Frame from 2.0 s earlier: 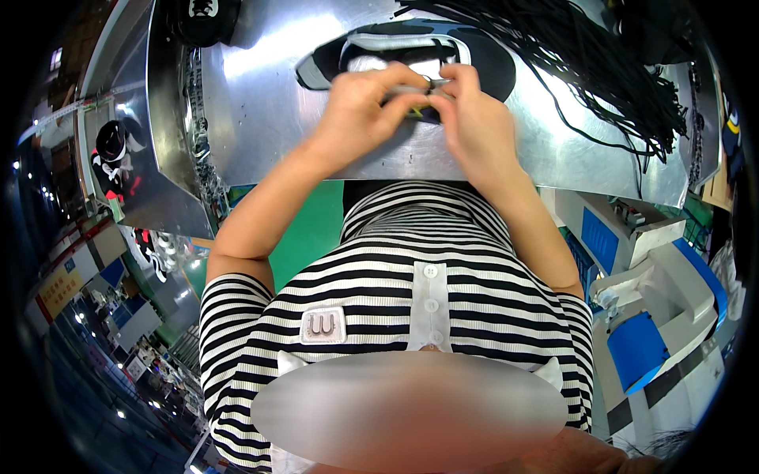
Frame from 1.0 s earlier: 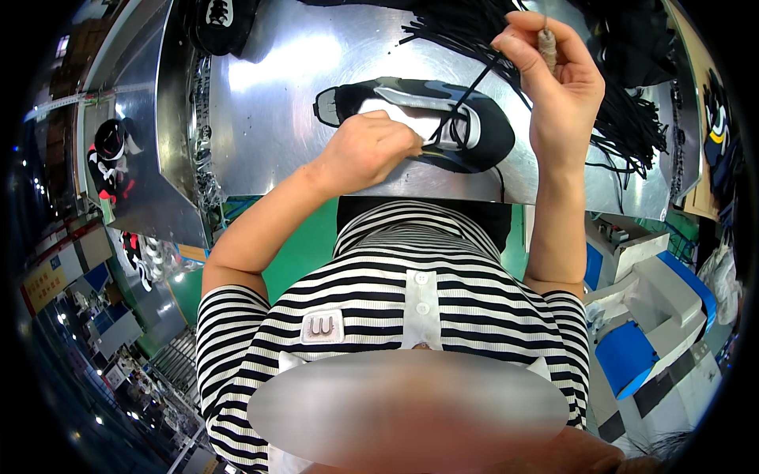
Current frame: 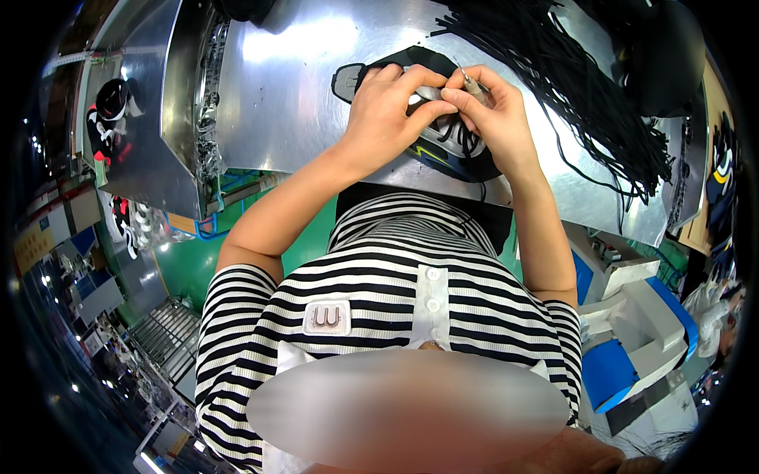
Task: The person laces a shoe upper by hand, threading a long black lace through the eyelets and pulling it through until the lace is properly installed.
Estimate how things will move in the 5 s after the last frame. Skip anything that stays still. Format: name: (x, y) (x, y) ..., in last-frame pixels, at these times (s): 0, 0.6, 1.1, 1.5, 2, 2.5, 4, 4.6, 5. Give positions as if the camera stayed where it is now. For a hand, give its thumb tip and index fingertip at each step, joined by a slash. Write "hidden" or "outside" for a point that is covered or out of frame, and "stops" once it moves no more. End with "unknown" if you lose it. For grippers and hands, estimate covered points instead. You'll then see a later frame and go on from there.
black and blue shoe upper: (421, 113) (429, 107) (428, 106) (431, 107) (424, 101) (442, 108) (450, 106) (435, 75) (427, 89)
black shoelace: (454, 124) (460, 135) (448, 129) (446, 129) (437, 120) (437, 132) (481, 118) (458, 95) (454, 116)
lacing hook tool: (473, 87) (472, 114) (469, 112) (462, 109) (455, 100) hidden (492, 148) (492, 122) (455, 176)
left hand: (440, 108)/(437, 86) (444, 110)/(445, 86) (431, 107)/(430, 83) (428, 106)/(432, 82) (419, 101)/(420, 78) (422, 119)/(439, 91) (455, 129)/(460, 109) (440, 111)/(441, 88) (436, 110)/(438, 91)
right hand: (444, 92)/(445, 89) (464, 121)/(471, 112) (465, 119)/(478, 101) (458, 115)/(473, 97) (457, 112)/(470, 90) (431, 109)/(442, 81) (483, 152)/(494, 148) (466, 113)/(467, 110) (435, 181)/(433, 175)

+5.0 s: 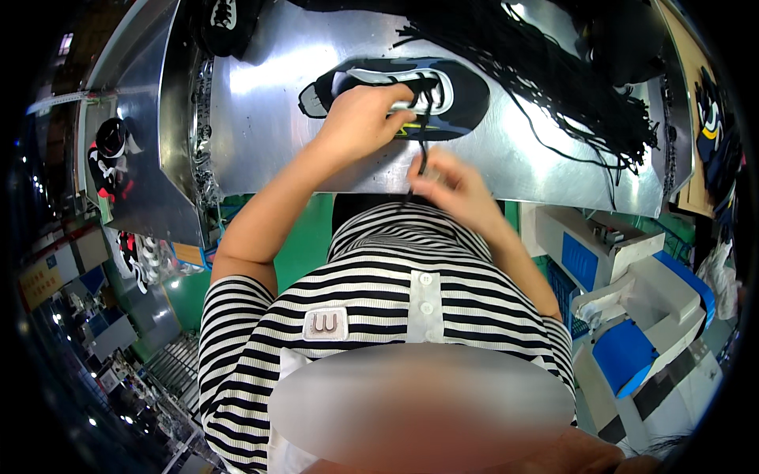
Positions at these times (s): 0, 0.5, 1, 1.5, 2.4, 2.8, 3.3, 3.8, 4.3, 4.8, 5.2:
black and blue shoe upper: (397, 97) (397, 98) (398, 96) (402, 102) (405, 114) (419, 117) (399, 109) (395, 107) (392, 106) (399, 113) (399, 106)
black shoelace: (425, 118) (431, 95) (428, 92) (430, 98) (422, 134) (455, 118) (420, 108) (419, 116) (420, 119) (412, 132) (420, 111)
lacing hook tool: (434, 175) (461, 96) (451, 131) (441, 130) (446, 111) (673, 71) (474, 124) (445, 86) (446, 114) (452, 102) (456, 94)
left hand: (408, 115)/(408, 98) (418, 120)/(406, 107) (424, 118)/(402, 107) (424, 132)/(413, 120) (411, 139)/(404, 135) (421, 143)/(416, 138) (400, 84)/(395, 73) (415, 105)/(399, 85) (412, 108)/(401, 86) (405, 113)/(414, 90) (406, 102)/(399, 66)
right hand: (415, 182)/(413, 177) (440, 90)/(445, 86) (442, 130)/(450, 122) (436, 126)/(445, 121) (429, 121)/(431, 111) (643, 41)/(649, 28) (451, 142)/(445, 141) (421, 92)/(419, 89) (434, 114)/(440, 103) (411, 113)/(425, 90) (442, 103)/(446, 91)

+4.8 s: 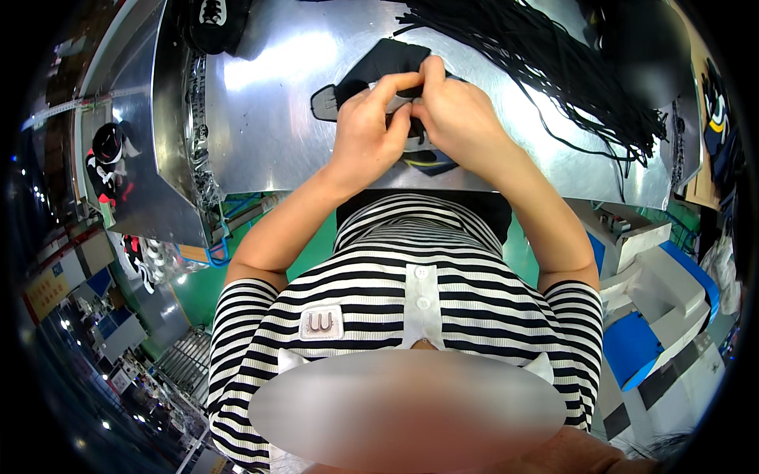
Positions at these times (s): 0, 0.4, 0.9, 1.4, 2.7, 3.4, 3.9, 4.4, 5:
black and blue shoe upper: (401, 107) (401, 99) (414, 105) (425, 94) (417, 104) (416, 101) (418, 109) (413, 127) (390, 134)
black shoelace: (416, 126) (423, 104) (420, 103) (434, 97) (436, 96) (438, 98) (440, 105) (435, 128) (408, 139)
lacing hook tool: (457, 94) (461, 85) hidden hidden (468, 123) (448, 140) (444, 140) (483, 68) (431, 96)
left hand: (408, 107)/(416, 82) (408, 95)/(400, 57) (412, 98)/(409, 67) (408, 67)/(409, 55) (423, 133)/(418, 115) (420, 131)/(412, 110) (431, 153)/(431, 133) (417, 161)/(402, 144) (381, 180)/(365, 151)
right hand: (414, 106)/(428, 82) (446, 95)/(451, 81) (435, 111)/(427, 94) (429, 143)/(425, 132) (434, 113)/(436, 115) (441, 142)/(446, 142) (431, 138)/(441, 139) (480, 72)/(484, 65) (423, 106)/(433, 96)

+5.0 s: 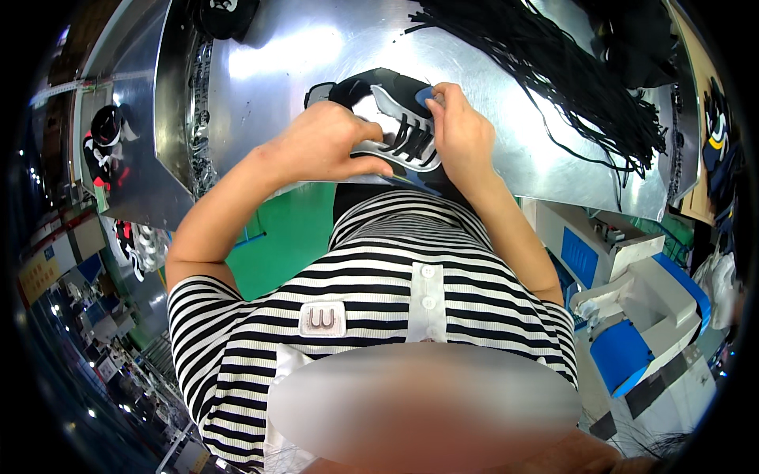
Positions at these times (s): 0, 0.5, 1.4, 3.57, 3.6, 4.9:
black and blue shoe upper: (394, 130) (385, 140) (438, 98) (409, 95) (409, 100) (318, 91)
black shoelace: (410, 137) (407, 143) (449, 99) (425, 103) (424, 106) (359, 112)
lacing hook tool: (436, 96) (448, 94) (527, 101) (526, 80) (522, 80) (419, 102)
left hand: (383, 176)/(368, 146) (355, 166)/(338, 140) (444, 120)/(444, 108) (347, 79)/(378, 59) (348, 81)/(381, 60) (329, 94)/(336, 78)
right hand: (428, 105)/(438, 96) (441, 100)/(450, 93) (517, 92)/(510, 94) (509, 76)/(512, 73) (507, 77)/(510, 76) (392, 114)/(401, 104)

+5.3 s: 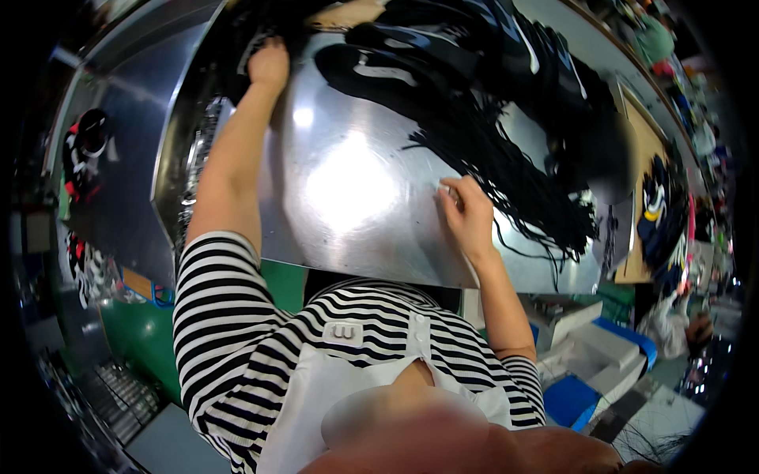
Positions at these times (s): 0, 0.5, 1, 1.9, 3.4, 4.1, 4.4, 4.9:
black and blue shoe upper: (259, 41) (261, 77) stops
black shoelace: (304, 128) (259, 64) stops
lacing hook tool: (454, 197) (481, 112) (479, 86) hidden (409, 213) (427, 206) (468, 191) (438, 209)
black and blue shoe upper: (374, 76) (384, 77) (336, 200) (340, 215) (372, 200) (355, 196) (374, 189) (377, 176)
black shoelace: hidden hidden hidden (371, 142) (394, 236) (390, 229) (397, 231) (407, 213)
left hand: (279, 54)/(278, 43) (324, 57)/(322, 46) (404, 255)/(411, 211) (378, 181)/(374, 161) (389, 202)/(394, 196) (378, 202)/(383, 199) (387, 184)/(379, 199) (383, 206)/(382, 193)
right hand: (444, 193)/(448, 185) (474, 116)/(478, 113) (455, 89)/(456, 85) (632, 273)/(628, 259) (412, 217)/(411, 212) (426, 215)/(434, 198) (432, 198)/(448, 179) (421, 203)/(418, 204)

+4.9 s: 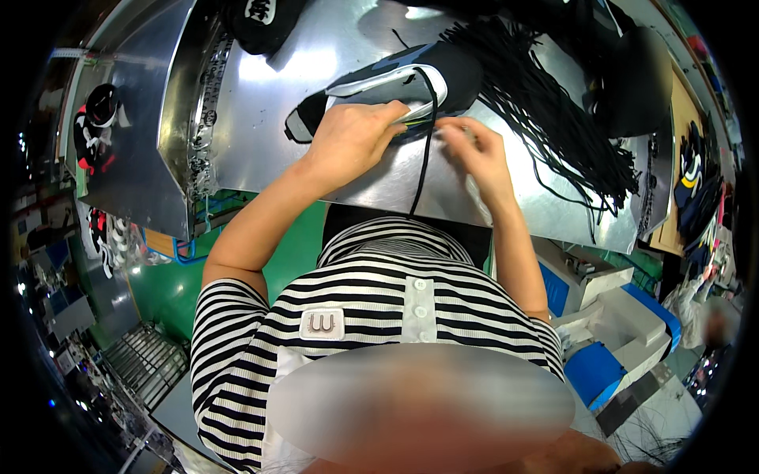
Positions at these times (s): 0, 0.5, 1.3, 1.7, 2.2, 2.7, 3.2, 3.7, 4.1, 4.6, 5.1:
lacing hook tool: (465, 134) (478, 209) (469, 99) (440, 148) (424, 139) (497, 129) (486, 134) (483, 135) (484, 138) (514, 140) (525, 137)
black and blue shoe upper: (391, 95) (383, 85) (389, 121) (394, 116) (397, 130) (403, 118) (400, 135) (401, 137) (402, 128) (432, 121) (441, 117)
black shoelace: (429, 136) (488, 144) (423, 116) (421, 107) (425, 108) (421, 183) (409, 197) (416, 198) (413, 182) (292, 83) (477, 157)
left hand: (402, 129)/(400, 115) (385, 114)/(392, 93) (419, 129)/(402, 126) (419, 124)/(402, 120) (414, 147)/(416, 135) (408, 160)/(417, 143) (402, 134)/(402, 134) (412, 137)/(412, 135) (369, 108)/(369, 103) (208, 69)/(207, 70) (462, 134)/(457, 130)
right hand: (445, 126)/(442, 128) (456, 207)/(457, 206) (449, 102)/(458, 90) (434, 151)/(441, 143) (421, 140)/(431, 127) (475, 127)/(487, 118) (455, 130)/(475, 118) (455, 133)/(467, 127) (457, 134)/(468, 127) (496, 133)/(503, 134) (497, 133)/(507, 124)

